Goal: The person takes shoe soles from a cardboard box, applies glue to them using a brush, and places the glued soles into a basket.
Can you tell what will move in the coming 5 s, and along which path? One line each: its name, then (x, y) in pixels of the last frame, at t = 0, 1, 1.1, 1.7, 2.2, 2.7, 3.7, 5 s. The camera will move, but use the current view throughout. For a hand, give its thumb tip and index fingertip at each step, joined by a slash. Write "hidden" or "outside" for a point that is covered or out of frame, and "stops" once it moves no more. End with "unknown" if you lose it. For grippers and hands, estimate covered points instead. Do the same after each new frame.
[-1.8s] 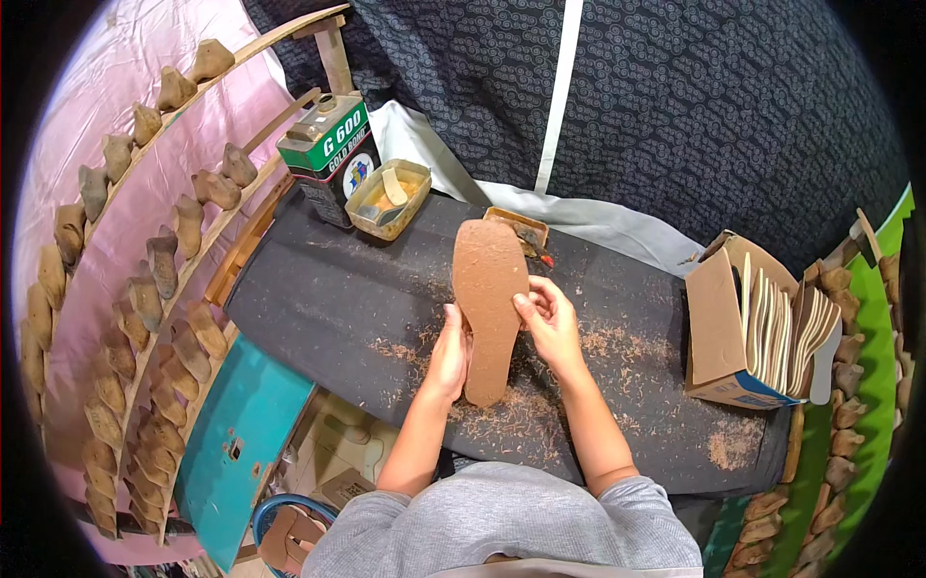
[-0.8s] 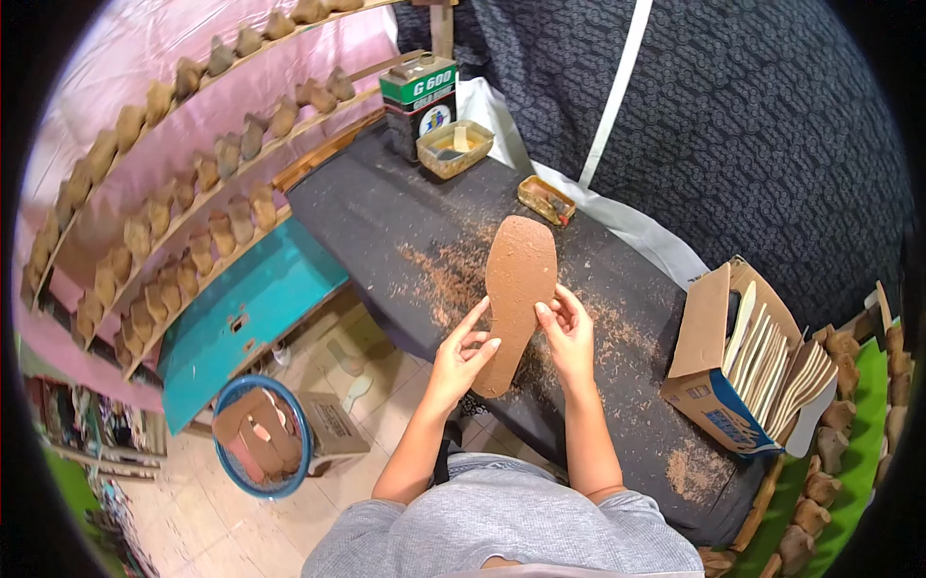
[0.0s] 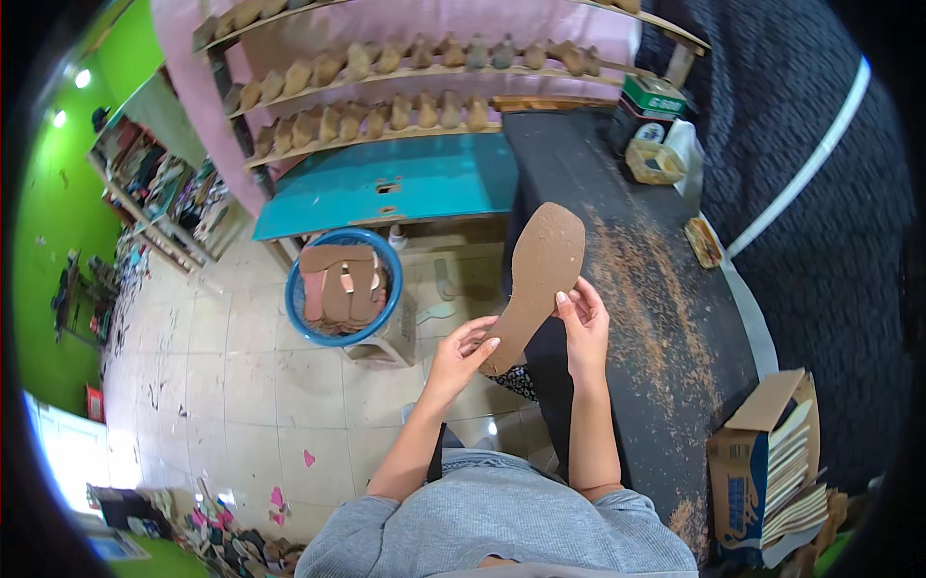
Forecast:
brown shoe sole: (537, 286) (325, 255) (327, 256) (344, 284) stops
left hand: (499, 344)/(493, 315) (289, 289)/(293, 287) (293, 287)/(295, 285) (320, 285)/(305, 280) (315, 284)/(306, 282) (316, 260)/(316, 261) (563, 386)/(560, 378) (763, 424)/(763, 417)
right hand: (560, 294)/(566, 273) (345, 261)/(357, 249) (348, 254)/(361, 244) (373, 277)/(385, 267) (376, 279)/(384, 272) (367, 259)/(370, 254) (605, 435)/(604, 439) (777, 463)/(780, 468)

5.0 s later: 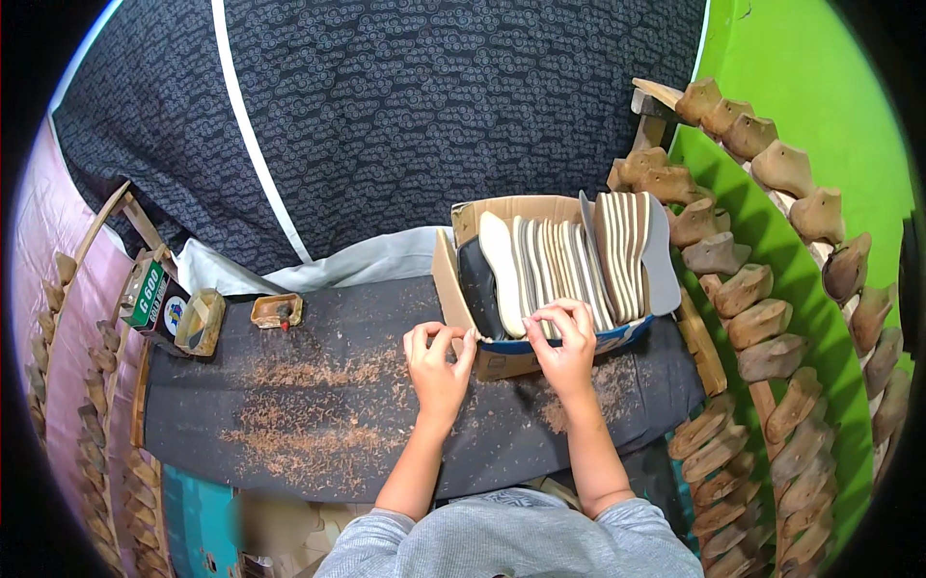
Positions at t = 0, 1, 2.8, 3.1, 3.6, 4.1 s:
brown shoe sole: hidden hidden (459, 311) (360, 358) (305, 396) (232, 400)
left hand: (469, 335)/(460, 336) (536, 307)/(531, 307) (450, 322)/(480, 289) (363, 368)/(391, 336) (294, 400)/(327, 374) (214, 401)/(251, 382)
right hand: (528, 322)/(538, 318) (605, 286)/(608, 281) (530, 366)/(520, 356) (460, 423)/(433, 401) (394, 407)/(385, 400) (303, 343)/(295, 320)

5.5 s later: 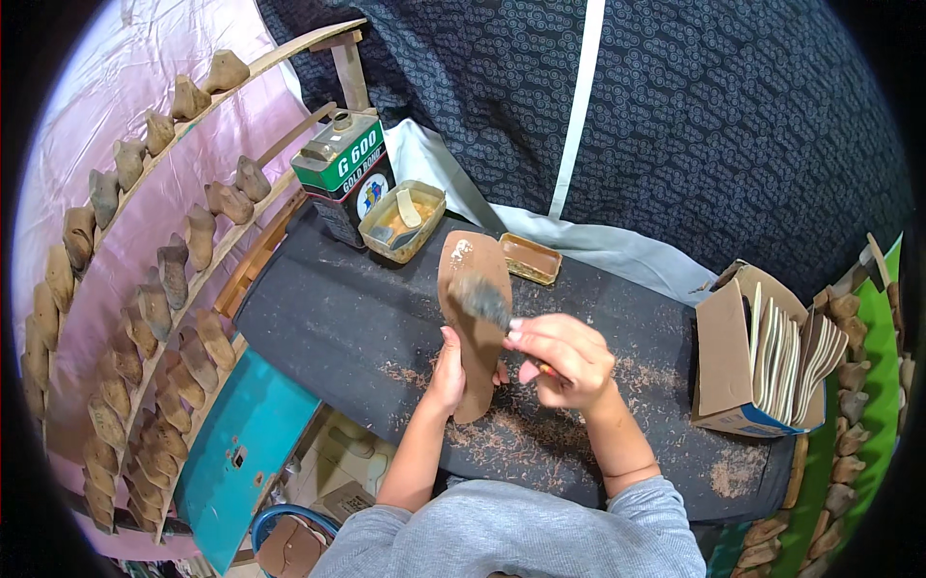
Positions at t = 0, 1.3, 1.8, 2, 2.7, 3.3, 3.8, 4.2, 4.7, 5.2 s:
brown shoe sole: (475, 321) (440, 298) (449, 300) (456, 300) (438, 297) (426, 295) (421, 293) stops
glue brush with red handle: (509, 327) (469, 342) (482, 337) (478, 316) (483, 358) (486, 350) (491, 369) (488, 365) (493, 362) (492, 380)
left hand: (436, 324)/(496, 330) (404, 299)/(466, 298) (418, 299)/(471, 308) (417, 297)/(474, 308) (404, 294)/(466, 297) (388, 294)/(448, 284) (389, 296)/(452, 286) (389, 300)/(451, 287) (385, 304)/(448, 288) (381, 300)/(454, 287)
right hand: (509, 359)/(517, 332) (489, 376)/(484, 354) (495, 378)/(492, 357) (490, 362)/(488, 344) (497, 391)/(495, 369) (496, 394)/(495, 371) (505, 396)/(502, 379) (499, 398)/(495, 380) (501, 398)/(499, 380) (503, 410)/(500, 393)

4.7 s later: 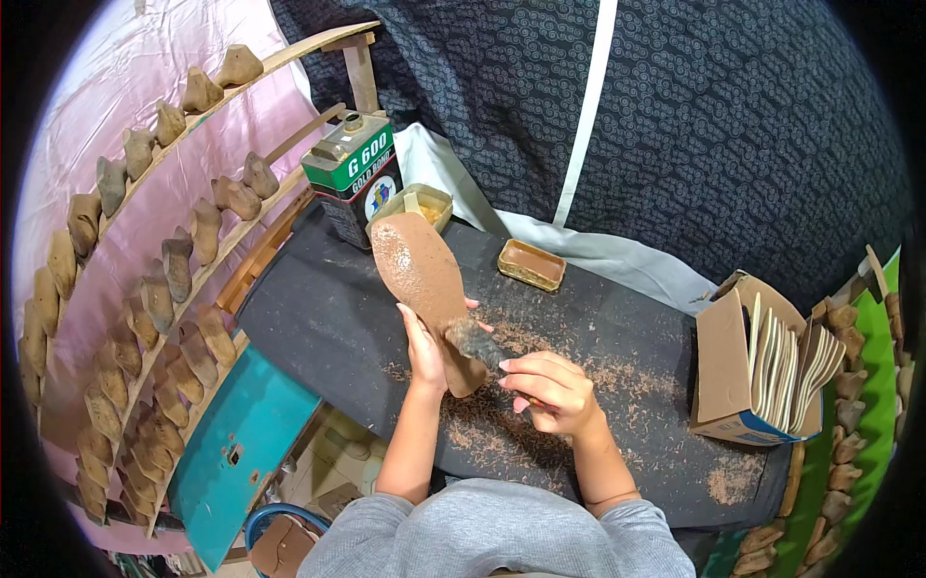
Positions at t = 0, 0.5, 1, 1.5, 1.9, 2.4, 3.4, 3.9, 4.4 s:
brown shoe sole: (428, 298) (426, 296) (421, 294) (418, 284) (424, 283) (419, 289) (460, 293) (465, 310) (461, 314)
glue brush with red handle: (501, 363) (500, 381) (503, 385) (509, 391) (510, 397) (526, 383) (515, 391) (572, 294) (549, 271)
left hand: (394, 304)/(456, 290) (390, 300)/(462, 290) (381, 301)/(450, 282) (379, 289)/(453, 271) (378, 291)/(451, 272) (373, 287)/(444, 267) (418, 291)/(486, 293) (425, 307)/(491, 325) (419, 313)/(485, 327)
right hand: (508, 399)/(506, 380) (509, 411)/(507, 394) (509, 416)/(508, 397) (514, 422)/(516, 402) (520, 429)/(520, 408) (525, 418)/(529, 398) (520, 420)/(522, 403) (576, 317)/(577, 303) (567, 278)/(561, 265)

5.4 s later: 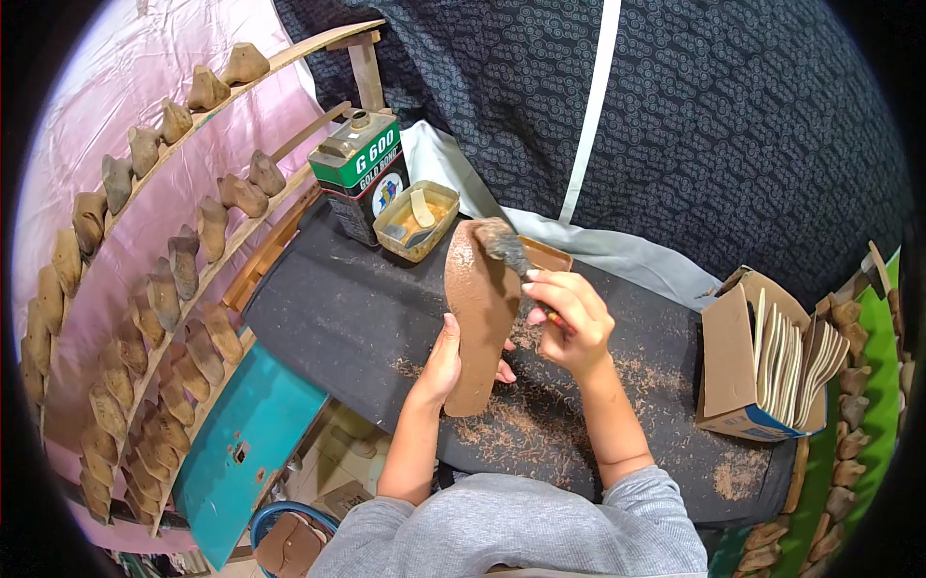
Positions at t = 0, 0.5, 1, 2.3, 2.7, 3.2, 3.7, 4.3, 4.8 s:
brown shoe sole: (479, 314) (471, 315) (468, 314) (457, 309) (449, 301) (426, 298) (422, 293) (413, 290) (414, 287)
glue brush with red handle: (525, 272) (544, 300) (533, 300) (541, 316) (509, 352) (491, 377) (488, 367) (487, 358) (484, 350)
left hand: (442, 310)/(501, 323) (436, 312)/(493, 324) (432, 311)/(489, 320) (412, 307)/(481, 319) (408, 299)/(471, 296) (389, 297)/(461, 298) (385, 295)/(456, 290) (374, 295)/(447, 285) (374, 295)/(449, 285)
right hand: (535, 309)/(533, 288) (545, 326)/(550, 309) (529, 331)/(535, 312) (536, 358)/(544, 334) (519, 382)/(517, 364) (510, 408)/(502, 392) (503, 398)/(499, 384) (497, 395)/(495, 378) (496, 390)/(495, 373)

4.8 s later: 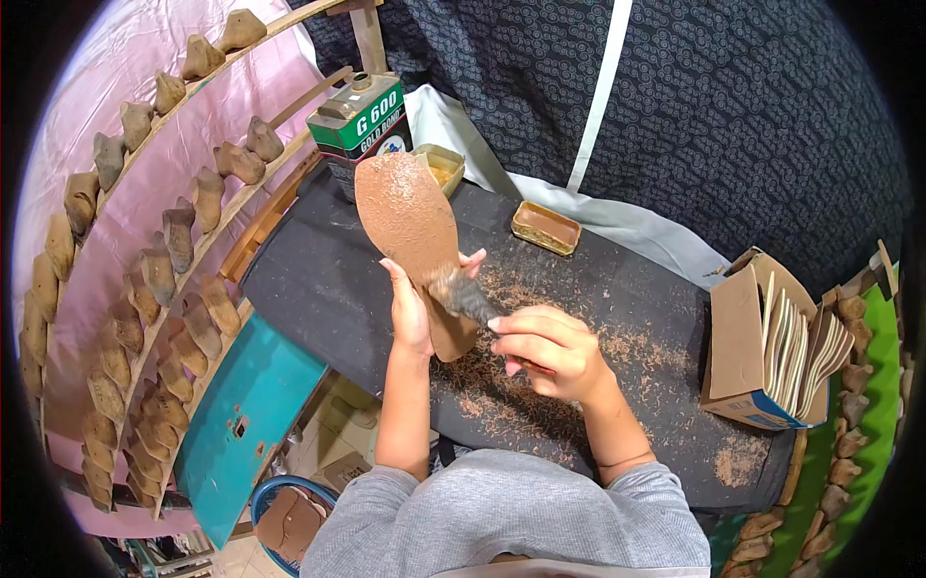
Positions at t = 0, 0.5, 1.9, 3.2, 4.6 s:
brown shoe sole: (417, 251) (415, 249) (394, 254) (468, 291) (450, 531)
glue brush with red handle: (491, 319) (493, 310) (508, 357) (559, 240) (559, 240)
left hand: (375, 260)/(454, 249) (376, 259)/(446, 239) (354, 262)/(418, 230) (422, 289)/(485, 293) (469, 552)/(413, 538)
right hand: (502, 363)/(502, 345) (505, 356)/(508, 338) (523, 379)/(521, 366) (551, 273)/(552, 260) (467, 531)/(447, 510)

